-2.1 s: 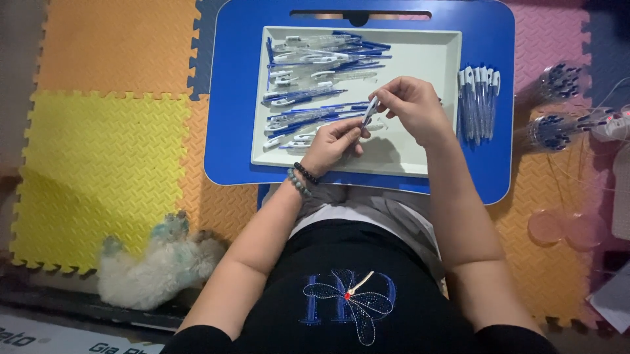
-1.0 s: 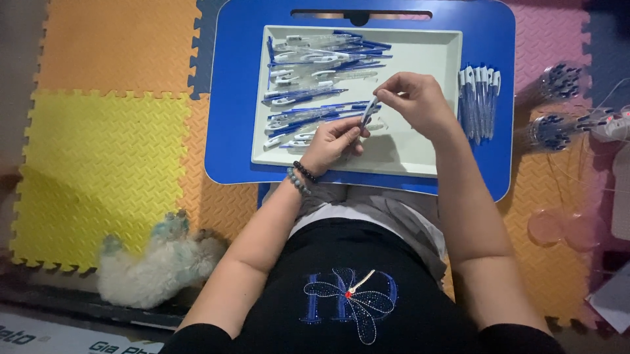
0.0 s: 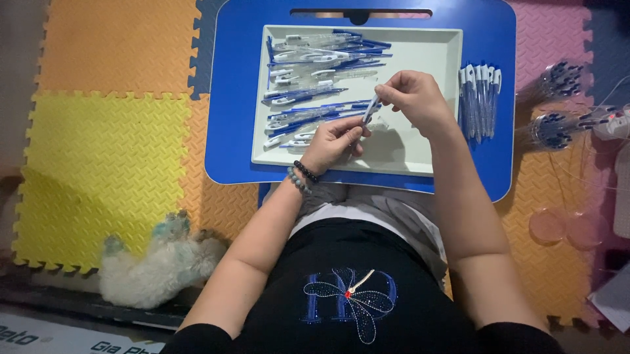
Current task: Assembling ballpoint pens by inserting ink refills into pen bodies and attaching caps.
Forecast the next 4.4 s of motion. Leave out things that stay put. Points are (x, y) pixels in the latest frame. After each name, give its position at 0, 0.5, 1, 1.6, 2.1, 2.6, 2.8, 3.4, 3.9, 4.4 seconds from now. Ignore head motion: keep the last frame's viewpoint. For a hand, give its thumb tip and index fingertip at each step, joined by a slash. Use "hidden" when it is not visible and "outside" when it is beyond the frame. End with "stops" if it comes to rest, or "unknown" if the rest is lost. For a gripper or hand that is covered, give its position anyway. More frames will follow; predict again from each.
clear pen with white clip: (369, 113) (369, 112) (369, 113) (487, 77) (482, 86) hidden hidden hidden hidden hidden
short blue pen plunger: hidden hidden hidden hidden hidden hidden hidden (375, 97) (387, 94) (388, 96)
left hand: (359, 129)/(365, 117) (359, 128)/(365, 116) (360, 128)/(365, 117) (363, 135)/(371, 117) (363, 134)/(370, 119) (360, 133)/(368, 120) (361, 133)/(369, 122) (338, 103)/(340, 93) (337, 127)/(336, 124) (343, 121)/(343, 118)
right hand: (376, 88)/(384, 95) (379, 87)/(384, 92) (379, 89)/(379, 87) (486, 66)/(493, 63) (488, 71)/(494, 66) (367, 104)/(365, 96) (374, 104)/(376, 101) (378, 106)/(375, 94) (384, 106)/(387, 104) (390, 106)/(394, 101)

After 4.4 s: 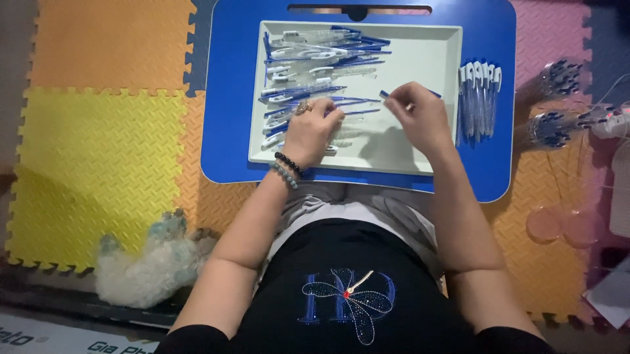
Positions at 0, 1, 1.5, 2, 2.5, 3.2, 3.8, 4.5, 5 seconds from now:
clear pen with white clip: hidden (365, 121) (365, 120) (358, 120) (332, 97) (341, 97) (346, 107) (353, 111) (360, 117)
thin blue ink refill: hidden hidden hidden hidden hidden hidden hidden (372, 90) (394, 53)
left hand: (341, 119)/(340, 116) (361, 127)/(368, 115) (359, 125)/(367, 112) (355, 120)/(363, 107) (333, 110)/(333, 88) (340, 109)/(341, 89) (345, 116)/(346, 95) (350, 130)/(349, 103) (354, 141)/(358, 114)
right hand: (388, 104)/(392, 100) (384, 88)/(384, 88) (377, 98)/(378, 97) (383, 91)/(383, 92) (396, 93)/(396, 90) (387, 109)/(387, 103) (383, 113)/(382, 108) (377, 98)/(375, 63) (381, 79)/(419, 23)

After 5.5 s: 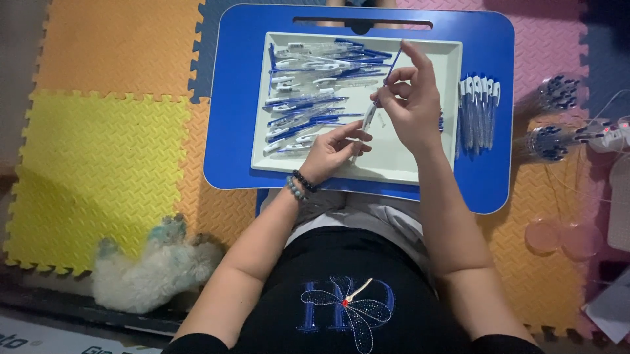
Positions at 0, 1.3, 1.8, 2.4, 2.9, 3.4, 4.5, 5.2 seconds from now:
short blue pen plunger: (391, 103) (391, 103) (389, 106) (381, 116) (386, 90) (382, 97) stops
right hand: (382, 95)/(405, 45) (403, 91)/(400, 86) (388, 106)/(391, 83) (387, 107)/(387, 94) (392, 84)/(398, 75) (387, 89)/(390, 79) (383, 92)/(390, 83) (386, 94)/(386, 83)

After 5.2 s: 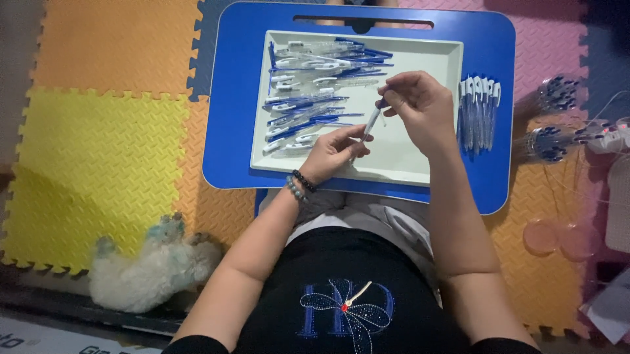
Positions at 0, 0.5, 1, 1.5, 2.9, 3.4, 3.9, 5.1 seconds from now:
clear pen with white clip: (370, 124) (369, 124) (371, 124) (372, 124) (372, 121) (372, 120) (372, 120) (466, 110)
left hand: (362, 146)/(366, 124) (359, 143)/(367, 122) (361, 145)/(365, 124) (361, 144)/(366, 124) (360, 142)/(367, 124) (361, 141)/(367, 122) (361, 140)/(367, 121) (365, 150)/(371, 139)
right hand: (387, 94)/(388, 83) (388, 95)/(387, 85) (386, 95)/(388, 87) (387, 95)/(396, 89) (387, 97)/(387, 94) (386, 98)/(387, 95) (388, 101)/(389, 100) (465, 105)/(480, 92)

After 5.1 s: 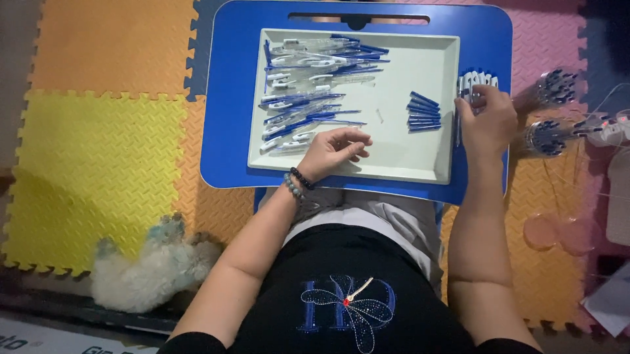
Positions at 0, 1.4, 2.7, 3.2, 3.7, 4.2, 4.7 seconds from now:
clear pen barrel with white clip: hidden (348, 138) (366, 121) (367, 121) (364, 123) (359, 120) (364, 119)
left hand: (362, 149)/(367, 138) (355, 135)/(358, 123) (359, 145)/(365, 133) (359, 147)/(365, 132) (359, 145)/(361, 127) (357, 146)/(359, 119) (356, 151)/(363, 127)
right hand: (461, 103)/(475, 89) (368, 147)/(370, 142) (381, 91)/(382, 83) (377, 102)/(379, 94) (419, 90)/(418, 81) (403, 101)/(403, 94) (369, 79)/(368, 77)

